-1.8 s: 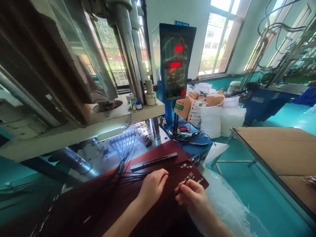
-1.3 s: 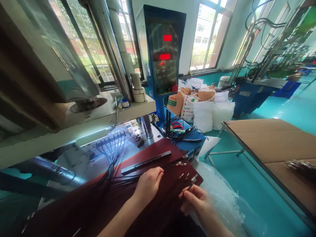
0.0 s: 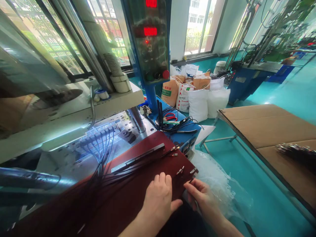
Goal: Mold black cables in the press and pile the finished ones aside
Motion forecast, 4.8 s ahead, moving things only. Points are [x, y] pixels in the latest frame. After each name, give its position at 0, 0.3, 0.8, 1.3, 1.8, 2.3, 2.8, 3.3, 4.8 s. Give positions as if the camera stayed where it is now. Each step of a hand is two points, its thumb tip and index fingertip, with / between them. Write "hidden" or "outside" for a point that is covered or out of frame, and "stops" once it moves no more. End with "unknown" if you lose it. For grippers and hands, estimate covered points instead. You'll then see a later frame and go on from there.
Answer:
metal fixture bar: [138, 158] [138, 158] [138, 158] [138, 158] [138, 158] [138, 158] [136, 158] [153, 152] [159, 159]
bunch of black cables with metal plugs: [181, 188] [183, 190] [163, 195] [136, 187] outside [116, 201] [129, 186] [131, 186] [141, 181]
left hand: [178, 200]/[169, 183] [172, 197]/[176, 195] [165, 201]/[165, 211] [144, 187]/[144, 191] [6, 229]/[38, 209] [118, 191]/[133, 190] [134, 177]/[140, 181] [137, 179]/[140, 182] [149, 172]/[152, 176]
right hand: [186, 182]/[189, 192] [187, 186]/[188, 194] [174, 165]/[169, 152] [144, 164]/[142, 166] outside [90, 177]/[85, 169] [155, 149]/[150, 149] [166, 162]/[163, 164] [165, 166]/[161, 157]

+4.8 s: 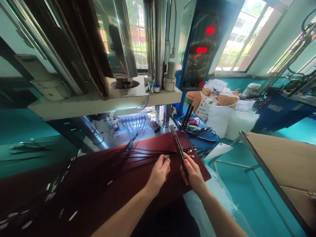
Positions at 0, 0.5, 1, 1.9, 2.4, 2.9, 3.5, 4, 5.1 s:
metal fixture bar: [179, 153] [175, 156] [177, 157] [173, 159] [172, 160] [171, 160] [176, 161] [187, 154] [180, 156]
bunch of black cables with metal plugs: [163, 164] [168, 167] [167, 167] [162, 168] [164, 168] [165, 168] [170, 179] [178, 170] [171, 172]
pair of black cables with metal plugs: [151, 157] [151, 157] [151, 157] [151, 157] [151, 157] [151, 157] [154, 158] [165, 150] [163, 153]
left hand: [172, 159]/[172, 163] [180, 167]/[177, 172] [174, 162]/[173, 166] [165, 157]/[167, 163] [170, 161]/[170, 166] [170, 161]/[171, 166] [183, 155]/[182, 154] [176, 146]/[176, 150] [174, 151]/[171, 156]
right hand: [185, 160]/[180, 153] [180, 162]/[176, 154] [182, 161]/[178, 154] [179, 163]/[174, 156] [178, 165]/[173, 158] [177, 165]/[172, 158] [186, 175]/[180, 163] [192, 163]/[186, 155] [185, 162]/[180, 155]

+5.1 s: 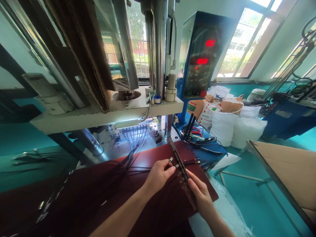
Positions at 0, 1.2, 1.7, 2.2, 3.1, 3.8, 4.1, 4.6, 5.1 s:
pair of black cables with metal plugs: [164, 167] hidden [165, 170] [168, 178] [166, 173] [164, 173] stops
pair of black cables with metal plugs: [188, 163] [188, 163] [188, 163] [191, 162] [160, 155] stops
right hand: [188, 179]/[182, 170] [187, 180]/[181, 170] [184, 182]/[179, 172] [193, 188]/[184, 176] [186, 181]/[181, 170] [186, 179]/[183, 167] [185, 179]/[182, 167] stops

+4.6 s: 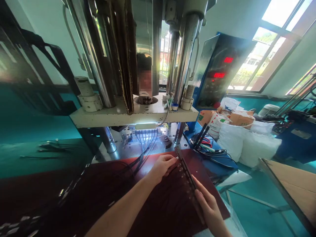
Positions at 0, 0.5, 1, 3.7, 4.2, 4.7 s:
metal fixture bar: [190, 183] [189, 182] [183, 173] hidden [180, 174] [180, 174]
bunch of black cables with metal plugs: [180, 197] [179, 197] [170, 186] hidden hidden [154, 187]
pair of black cables with metal plugs: [175, 180] [174, 180] [165, 173] hidden hidden hidden
pair of black cables with metal plugs: [172, 164] [172, 163] [163, 164] hidden hidden hidden
bunch of molded black cables: [143, 155] [143, 155] [145, 149] [144, 152] stops
left hand: [179, 157]/[176, 164] [177, 158]/[175, 165] [158, 152]/[157, 148] [146, 154]/[144, 152] [145, 152]/[144, 151] [149, 148]/[153, 147]
right hand: [196, 190]/[191, 177] [194, 189]/[190, 176] [186, 187]/[185, 178] unknown

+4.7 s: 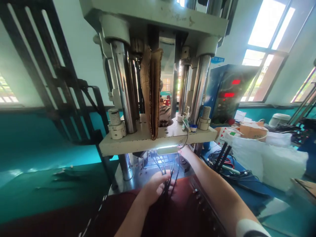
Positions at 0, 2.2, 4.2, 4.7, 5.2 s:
metal fixture bar: [167, 153] [197, 183] stops
bunch of black cables with metal plugs: [192, 212] [192, 212] [175, 174] [174, 177] [177, 177]
pair of black cables with metal plugs: hidden [182, 229] [164, 177] [164, 180] [164, 180]
pair of black cables with metal plugs: hidden [173, 213] [157, 177] [156, 181] [155, 181]
bunch of molded black cables: [166, 181] outside hidden hidden hidden
left hand: [171, 174]/[173, 172] [113, 201]/[116, 192] [164, 160]/[165, 159] [157, 158]/[159, 161] [154, 159]/[154, 156]

